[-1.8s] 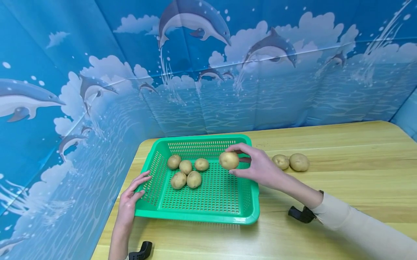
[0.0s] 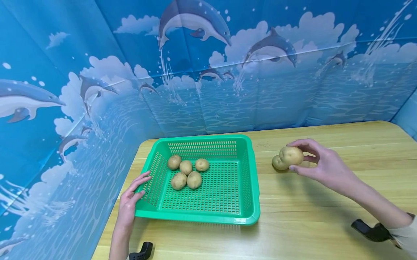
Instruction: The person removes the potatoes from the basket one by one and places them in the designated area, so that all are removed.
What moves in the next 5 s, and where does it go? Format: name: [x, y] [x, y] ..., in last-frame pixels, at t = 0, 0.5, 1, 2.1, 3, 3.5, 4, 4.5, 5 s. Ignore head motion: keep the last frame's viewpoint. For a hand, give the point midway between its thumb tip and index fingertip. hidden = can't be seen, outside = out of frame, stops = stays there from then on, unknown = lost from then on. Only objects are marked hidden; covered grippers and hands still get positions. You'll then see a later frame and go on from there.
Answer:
yellow potato: [291, 156] [305, 157] [314, 158] [320, 161] stops
right hand: [296, 158] [308, 158] [318, 159] [322, 161] stops

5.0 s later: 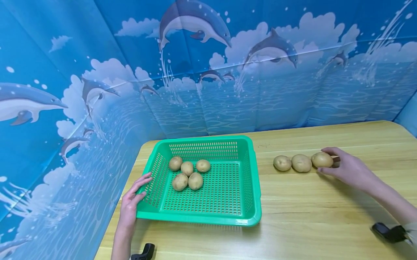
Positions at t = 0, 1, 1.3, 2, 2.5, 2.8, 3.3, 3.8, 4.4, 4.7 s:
right hand: [325, 159] [303, 160] [288, 162] [248, 164] [226, 173] [219, 172] [210, 169] [208, 169] [210, 173] [211, 174]

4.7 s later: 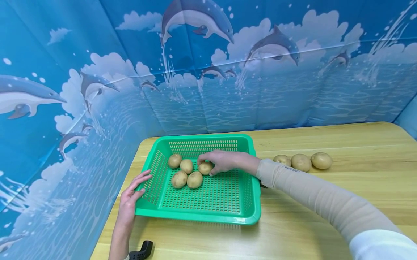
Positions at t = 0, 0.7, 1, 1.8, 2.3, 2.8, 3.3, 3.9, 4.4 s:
yellow potato: [206, 168] [205, 167] [204, 166] [206, 162] [212, 161] [228, 161] [251, 159] [279, 159] [303, 161]
right hand: [211, 172] [210, 170] [209, 168] [211, 165] [218, 164] [233, 163] [256, 161] [285, 160] [312, 161]

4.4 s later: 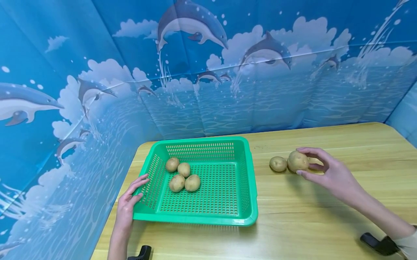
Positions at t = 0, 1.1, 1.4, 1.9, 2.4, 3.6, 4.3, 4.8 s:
yellow potato: [298, 162] [336, 157] [340, 158] [339, 162] [337, 161] stops
right hand: [306, 161] [341, 159] [344, 160] [341, 162] [337, 161] [343, 152] [298, 159] [270, 158]

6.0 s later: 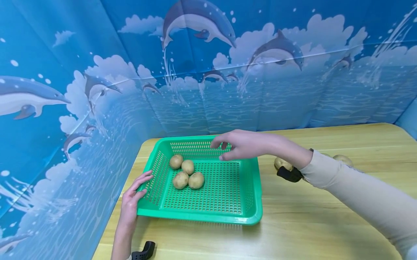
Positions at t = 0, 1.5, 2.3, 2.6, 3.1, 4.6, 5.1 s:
yellow potato: [188, 167] [188, 167] [187, 166] [188, 167] [187, 168] [185, 165] [180, 159]
right hand: [221, 153] [190, 159] [191, 166] [192, 167] [191, 169] [189, 167] [184, 161]

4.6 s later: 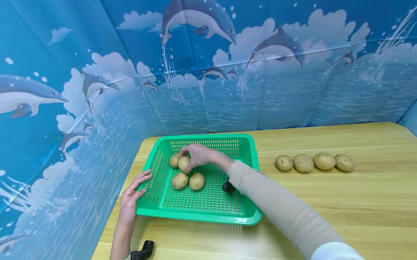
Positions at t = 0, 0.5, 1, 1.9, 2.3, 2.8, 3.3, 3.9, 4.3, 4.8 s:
yellow potato: [184, 164] [180, 158] [174, 153] [171, 140] [183, 137] [206, 139] [223, 142] [245, 152] [258, 159] [270, 170]
right hand: [189, 166] [184, 160] [178, 155] [175, 143] [187, 141] [210, 143] [227, 145] [250, 156] [262, 162] [274, 173]

